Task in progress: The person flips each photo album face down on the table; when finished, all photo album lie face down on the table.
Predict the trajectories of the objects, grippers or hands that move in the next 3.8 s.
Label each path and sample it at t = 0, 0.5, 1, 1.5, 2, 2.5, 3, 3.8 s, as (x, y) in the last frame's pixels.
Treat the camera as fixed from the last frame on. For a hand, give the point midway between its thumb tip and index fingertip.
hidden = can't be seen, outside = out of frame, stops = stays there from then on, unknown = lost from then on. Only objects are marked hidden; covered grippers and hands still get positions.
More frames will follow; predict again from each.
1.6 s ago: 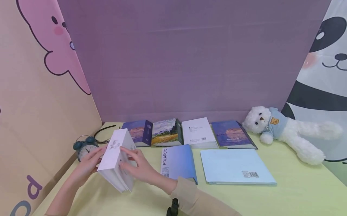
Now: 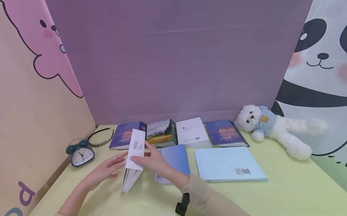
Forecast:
white photo album: (134, 161) (129, 165) (127, 168) stops
left hand: (135, 155) (134, 160) (131, 165) (132, 165) (133, 165) (133, 165) (123, 147) (119, 137)
right hand: (146, 146) (146, 154) (148, 163) (149, 162) (150, 161) (150, 162) (175, 142) (248, 124)

